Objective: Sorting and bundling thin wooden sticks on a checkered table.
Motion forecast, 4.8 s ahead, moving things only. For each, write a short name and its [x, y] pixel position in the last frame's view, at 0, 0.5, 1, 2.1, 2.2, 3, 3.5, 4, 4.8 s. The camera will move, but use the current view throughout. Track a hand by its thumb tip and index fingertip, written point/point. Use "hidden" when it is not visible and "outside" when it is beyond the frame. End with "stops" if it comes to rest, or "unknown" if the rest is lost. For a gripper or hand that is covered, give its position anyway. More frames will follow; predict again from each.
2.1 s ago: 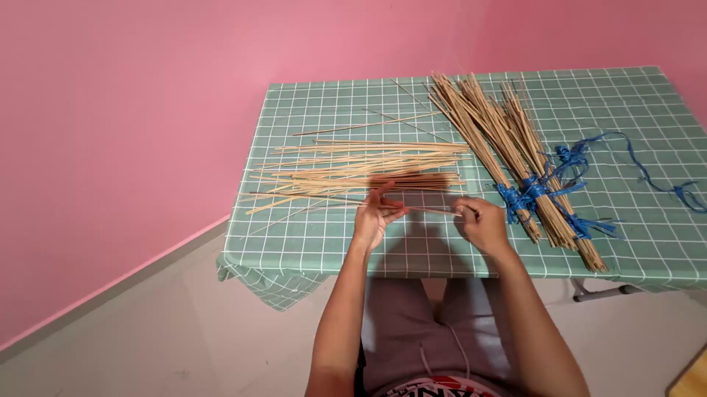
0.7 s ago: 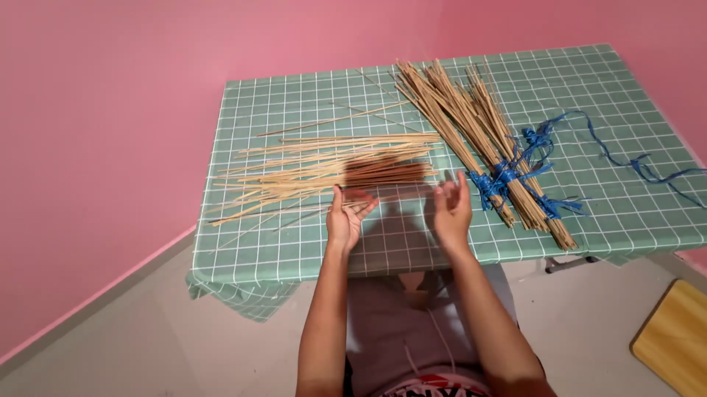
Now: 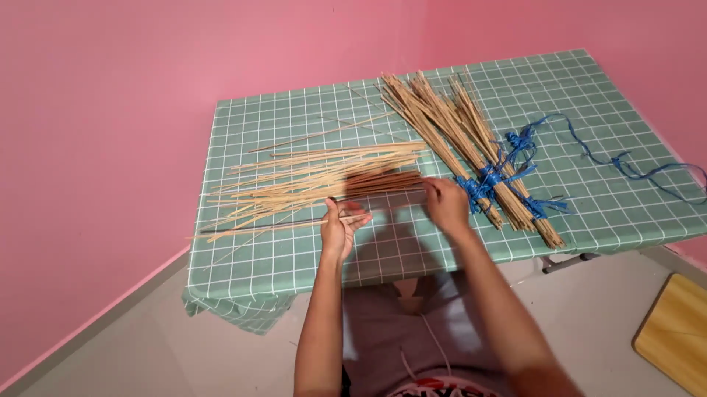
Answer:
thin wooden stick: hidden [328, 193] [321, 218] hidden hidden hidden hidden hidden hidden
left hand: [323, 200]/[354, 204] [325, 202]/[356, 200] [329, 202]/[357, 213] [329, 199]/[354, 219] [328, 200]/[354, 219] [326, 199]/[353, 209] [327, 199]/[354, 207] [333, 199]/[355, 192] [333, 197]/[360, 209]
right hand: [425, 186]/[420, 183] [434, 180]/[432, 182] [424, 206]/[419, 206] [429, 196]/[424, 187] [429, 194]/[428, 179] [388, 193]/[383, 179] [394, 190]/[393, 191] [434, 191]/[425, 192] [431, 193]/[431, 180]

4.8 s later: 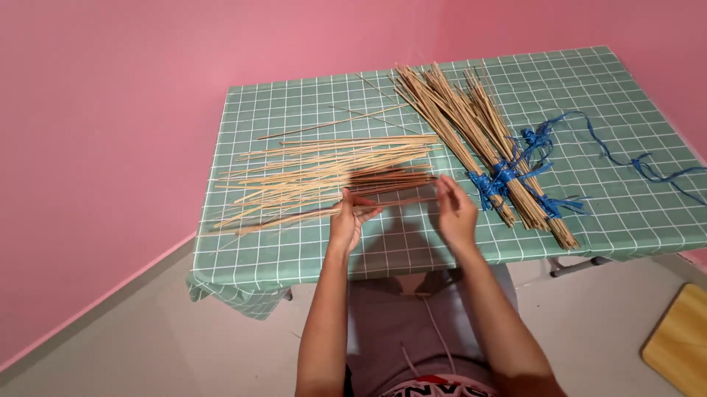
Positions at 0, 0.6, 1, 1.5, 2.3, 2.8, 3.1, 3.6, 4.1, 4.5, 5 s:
thin wooden stick: hidden hidden hidden hidden hidden hidden hidden [331, 185] [348, 191] hidden hidden
left hand: [341, 190]/[368, 202] [340, 190]/[366, 196] [339, 193]/[362, 187] [338, 193]/[362, 191] [335, 190]/[358, 192] [341, 190]/[361, 200] [343, 191]/[363, 204] [343, 191]/[364, 202] [348, 193]/[365, 187] [344, 191]/[363, 197] [344, 190]/[364, 200]
right hand: [440, 189]/[441, 176] [406, 186]/[415, 175] [436, 174]/[430, 167] [433, 192]/[425, 185] [436, 190]/[457, 175] [445, 185]/[443, 182] [427, 182]/[424, 173] [431, 172]/[426, 173] [461, 185]/[452, 181] [446, 192]/[449, 183] [438, 172]/[435, 168]

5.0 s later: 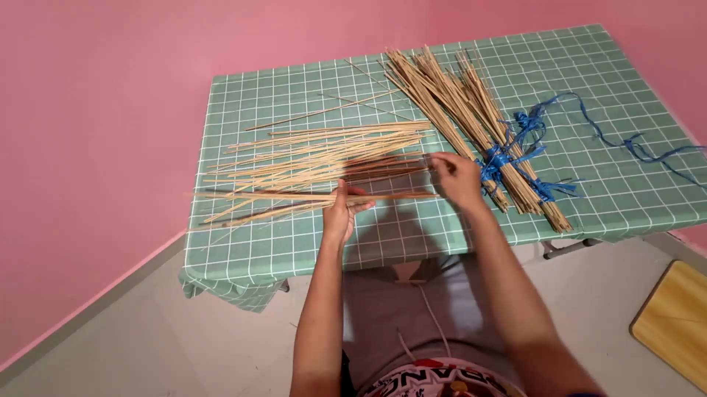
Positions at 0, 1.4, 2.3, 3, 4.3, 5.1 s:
thin wooden stick: [326, 182] [372, 155] hidden hidden hidden hidden
right hand: [433, 160]/[429, 156] [459, 172]/[456, 168] [435, 185]/[436, 179] [421, 178]/[413, 175] [424, 173]/[417, 170] [420, 190]/[415, 186]

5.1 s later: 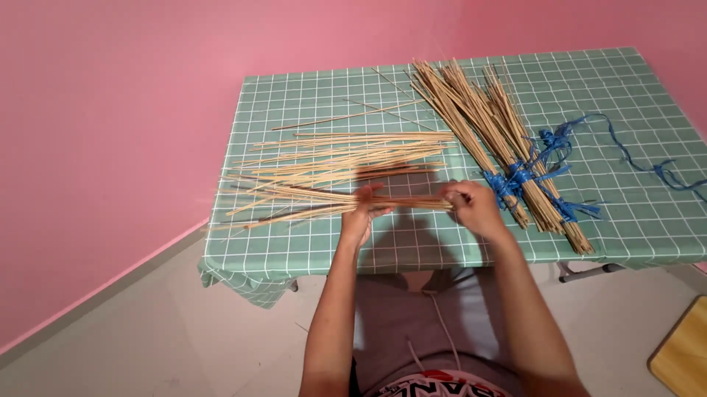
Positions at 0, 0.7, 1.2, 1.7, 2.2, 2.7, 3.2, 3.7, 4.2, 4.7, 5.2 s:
thin wooden stick: hidden hidden [347, 177] [363, 184] hidden hidden hidden hidden hidden hidden hidden
thin wooden stick: hidden hidden hidden hidden hidden [348, 163] [377, 160] [349, 190] hidden hidden hidden
right hand: [447, 196]/[441, 191] [458, 185]/[452, 176] [440, 175]/[432, 173] [472, 189]/[468, 187] [465, 189]/[465, 179] [442, 157]/[438, 152] [469, 165]/[467, 162] [449, 193]/[444, 192] [461, 189]/[454, 186] [461, 187]/[454, 183] [436, 165]/[431, 160]

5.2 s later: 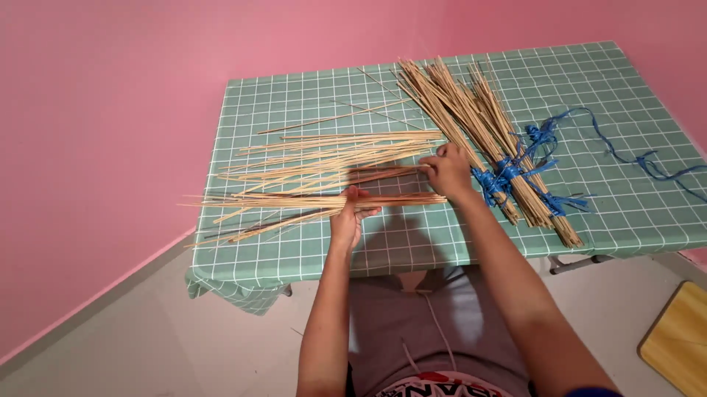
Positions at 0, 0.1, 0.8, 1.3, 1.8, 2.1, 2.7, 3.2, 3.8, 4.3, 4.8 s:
thin wooden stick: [329, 183] [329, 183] [369, 142] [356, 194] [358, 194] [345, 194] hidden hidden hidden hidden hidden
thin wooden stick: hidden hidden hidden hidden hidden hidden [343, 178] [356, 172] [351, 190] hidden hidden
right hand: [425, 167]/[420, 162] [427, 167]/[424, 166] [494, 176]/[517, 172] [461, 191]/[487, 181] [465, 185]/[488, 184] [449, 188]/[470, 185] [443, 170]/[441, 164] [453, 161]/[451, 157] [458, 190]/[460, 188] [457, 190]/[447, 173] [433, 184]/[434, 175]

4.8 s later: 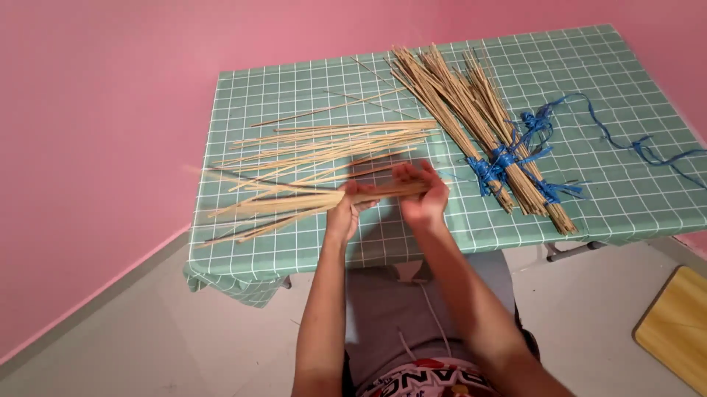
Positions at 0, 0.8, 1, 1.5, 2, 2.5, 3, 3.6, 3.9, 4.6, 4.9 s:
thin wooden stick: hidden hidden hidden hidden [335, 177] [332, 179] [345, 143] [329, 187] hidden hidden hidden
thin wooden stick: hidden hidden hidden hidden hidden hidden [331, 179] [331, 179] [331, 179] [347, 116] [327, 190]
left hand: [351, 182]/[358, 188] [363, 188]/[367, 189] [363, 192]/[367, 190] [355, 192]/[360, 187] [353, 192]/[360, 187] [350, 193]/[363, 188] [351, 192]/[361, 179] [355, 184]/[361, 176] [343, 180]/[360, 188] [346, 181]/[361, 180] [349, 178]/[356, 171]
right hand: [426, 172]/[427, 163] [461, 180]/[441, 177] [456, 181]/[435, 177] [449, 176]/[439, 175] [447, 155]/[437, 145] [402, 168]/[400, 157] [437, 148]/[427, 147] [443, 183]/[435, 178] [431, 162]/[425, 159] [454, 151]/[452, 149] [434, 180]/[430, 177]

